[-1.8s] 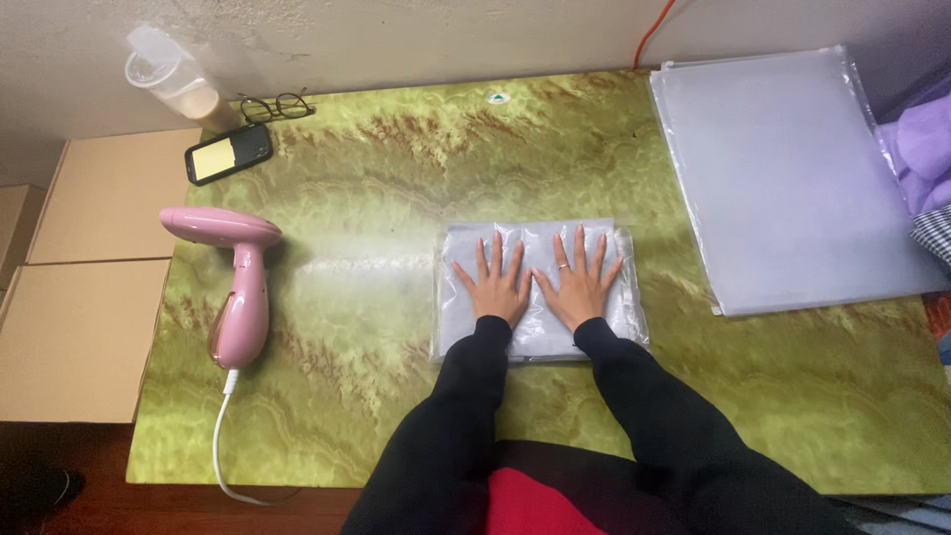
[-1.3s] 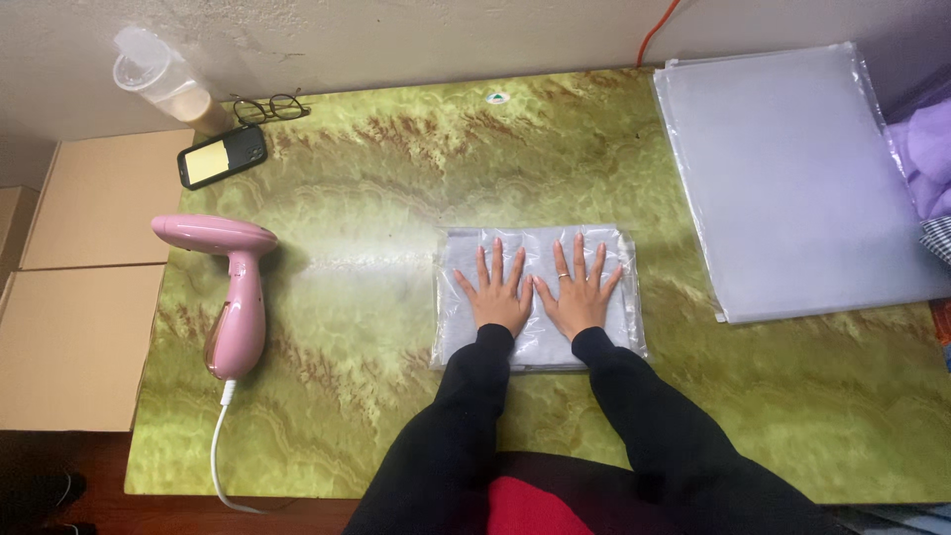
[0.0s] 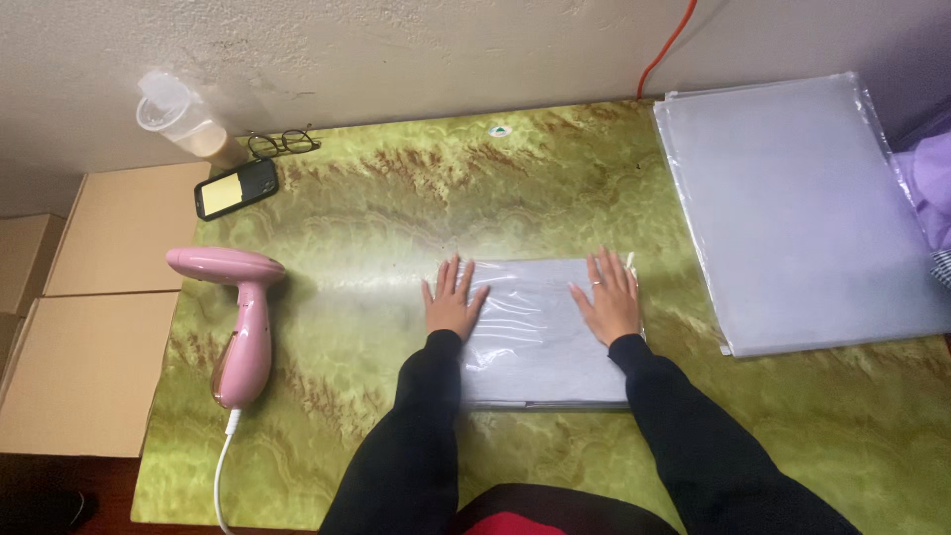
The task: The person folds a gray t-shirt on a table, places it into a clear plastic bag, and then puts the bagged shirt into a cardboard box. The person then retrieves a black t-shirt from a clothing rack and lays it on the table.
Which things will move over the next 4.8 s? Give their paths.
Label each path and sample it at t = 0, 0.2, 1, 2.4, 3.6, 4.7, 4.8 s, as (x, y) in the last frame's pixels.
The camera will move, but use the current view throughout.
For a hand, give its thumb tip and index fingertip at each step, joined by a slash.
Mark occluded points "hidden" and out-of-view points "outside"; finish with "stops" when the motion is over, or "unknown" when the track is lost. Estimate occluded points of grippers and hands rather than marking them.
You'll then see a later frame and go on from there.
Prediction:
gray t-shirt in clear plastic bag: (541, 331) (536, 333) (535, 325) (421, 284) stops
left hand: (488, 289)/(473, 264) (449, 301)/(434, 278) (444, 357)/(427, 335) outside outside outside/(7, 386) (1, 390)/(18, 383)
right hand: (569, 287)/(589, 256) (601, 293)/(619, 265) (639, 351)/(652, 327) outside outside/(19, 478) (92, 415)/(129, 388) (94, 408)/(130, 383)

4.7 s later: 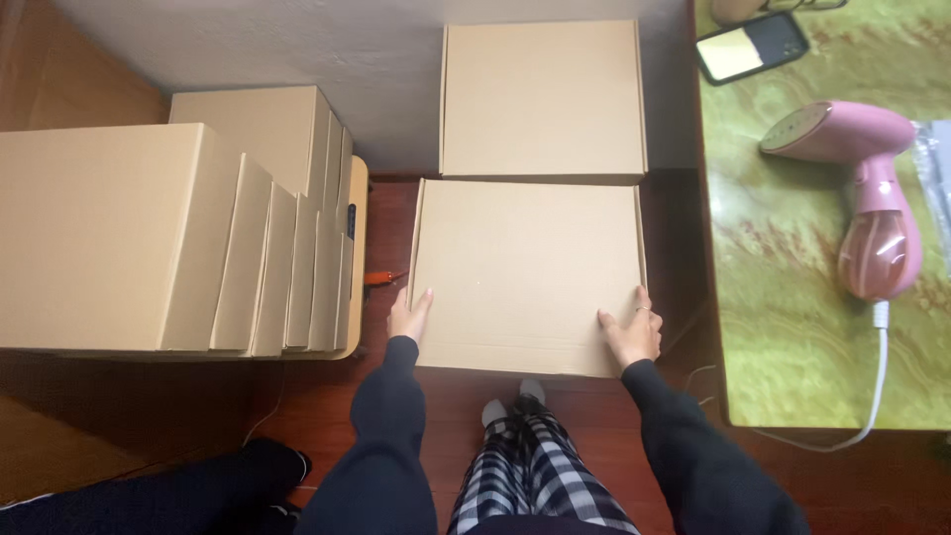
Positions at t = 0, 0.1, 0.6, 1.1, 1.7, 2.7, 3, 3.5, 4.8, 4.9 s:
brown cardboard mailer box: (542, 98) (542, 98) (542, 98) (546, 104) (547, 98) (548, 260) (692, 294) outside outside outside
left hand: (432, 290)/(413, 285) (433, 288)/(418, 283) (442, 266)/(416, 255) (463, 165)/(439, 170) (442, 127)/(424, 138) (381, 520)/(369, 460) outside/(535, 479) outside/(918, 396) outside outside
right hand: (603, 316)/(642, 288) (612, 309)/(652, 281) (609, 271)/(648, 240) (605, 184)/(656, 161) (633, 126)/(677, 126) (802, 422)/(744, 366) outside/(930, 444) outside outside outside

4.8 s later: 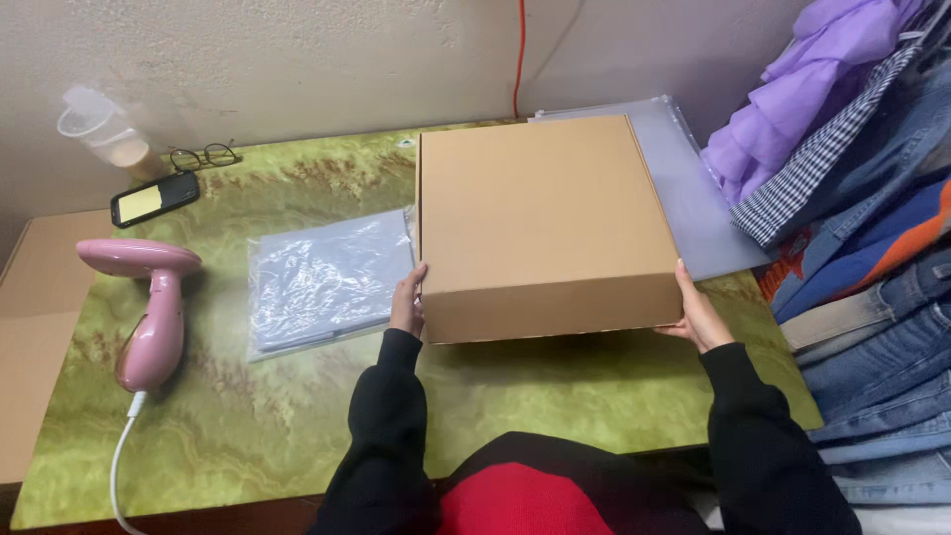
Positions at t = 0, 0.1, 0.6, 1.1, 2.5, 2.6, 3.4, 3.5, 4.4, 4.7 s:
gray t-shirt in clear plastic bag: (333, 279) (333, 279) (333, 279) (333, 279) (333, 279) (333, 279) (333, 279) (333, 279) (301, 242) (365, 204)
brown cardboard mailer box: (542, 223) (558, 223) (567, 242) (582, 235) (571, 204) stops
left hand: (427, 258)/(422, 267) (444, 260)/(437, 268) (463, 275)/(458, 282) (478, 291)/(462, 241) (411, 112)/(405, 99) (381, 148)/(377, 138) (255, 293)/(251, 299) (260, 293)/(253, 300) (198, 228)/(198, 240) (239, 185)/(243, 199)
right hand: (676, 249)/(676, 282) (694, 254)/(694, 276) (720, 265)/(728, 294) (779, 207)/(758, 239) (700, 58)/(688, 53) (676, 74)/(666, 70) (408, 248)/(426, 246) (406, 252)/(429, 251) (387, 230)/(394, 231) (476, 203)/(477, 200)

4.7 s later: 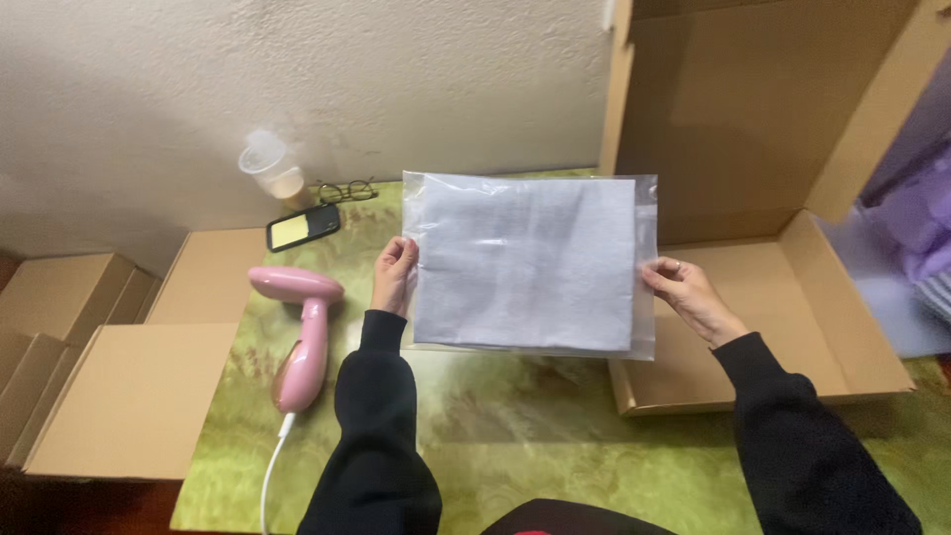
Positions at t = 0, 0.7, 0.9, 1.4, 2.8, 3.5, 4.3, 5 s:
gray t-shirt in clear plastic bag: (528, 265) (741, 296) (732, 301) (712, 301) (537, 317) (537, 317) (537, 317) hidden
brown cardboard mailer box: (743, 267) (743, 267) (743, 267) (743, 267) (607, 280) (522, 276) (519, 264) (511, 328)
left hand: (411, 238)/(412, 250) (627, 270)/(619, 277) (628, 280)/(613, 286) (613, 291)/(600, 295) (495, 305)/(487, 304) (424, 272)/(407, 269) (413, 228)/(416, 229) (394, 297)/(407, 296)
right hand: (640, 271)/(640, 267) (851, 282)/(849, 280) (835, 286)/(839, 282) (804, 276)/(812, 278) (728, 299)/(727, 278) (625, 306)/(634, 287) (618, 296)/(625, 278) (610, 327)/(620, 299)

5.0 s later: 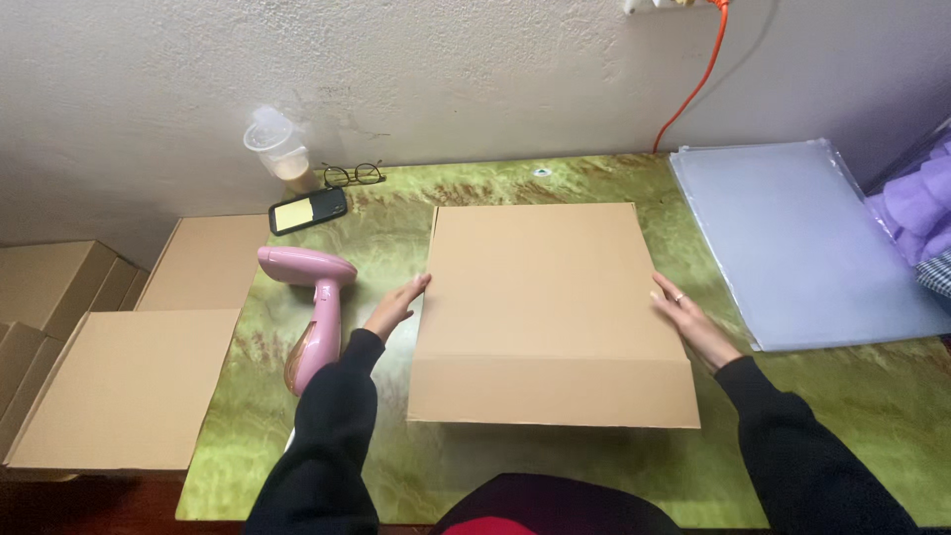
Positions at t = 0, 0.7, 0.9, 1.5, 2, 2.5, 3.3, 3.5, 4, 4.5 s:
brown cardboard mailer box: (547, 305) (548, 292) (544, 288) (542, 286) (541, 285) (540, 286) (540, 277) (542, 272) (540, 260) (539, 274)
left hand: (422, 273)/(431, 275) (446, 343)/(416, 314) (456, 331)/(434, 334) (450, 329)/(431, 352) (448, 330)/(433, 357) (451, 330)/(424, 349) (551, 346)/(525, 293) (541, 369)/(542, 301) (519, 315)/(499, 280) (433, 300)/(436, 309)
right hand: (653, 301)/(658, 275) (659, 338)/(678, 324) (642, 331)/(654, 327) (642, 329)/(655, 333) (642, 327)/(657, 339) (637, 329)/(657, 332) (552, 339)/(556, 290) (548, 363)/(537, 301) (583, 322)/(596, 274) (650, 297)/(639, 308)

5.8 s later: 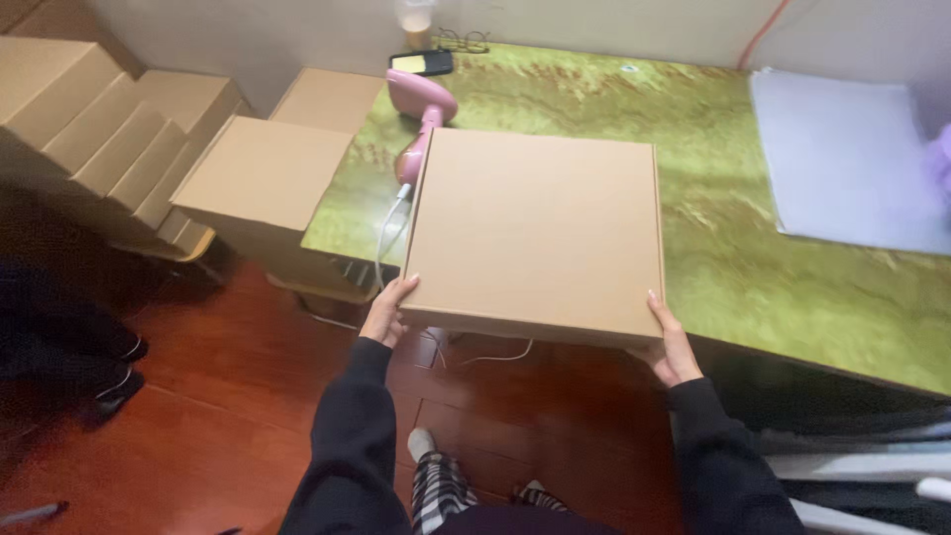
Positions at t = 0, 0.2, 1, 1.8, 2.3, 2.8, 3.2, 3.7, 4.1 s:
brown cardboard mailer box: (535, 235) (437, 213) (126, 199) (197, 129) (248, 146) (254, 150) (228, 141) (225, 135) (227, 133)
left hand: (419, 276)/(413, 273) (327, 283)/(326, 279) (31, 277)/(53, 288) (116, 139)/(132, 157) (182, 166)/(195, 179) (189, 173)/(200, 183) (162, 163)/(175, 174) (160, 156)/(175, 169) (162, 154)/(175, 166)
right hand: (647, 291)/(646, 295) (549, 250)/(556, 251) (210, 193)/(246, 196) (234, 129)/(273, 164) (276, 167)/(305, 182) (285, 191)/(306, 200) (254, 171)/(282, 210) (250, 159)/(281, 193) (252, 160)/(283, 193)

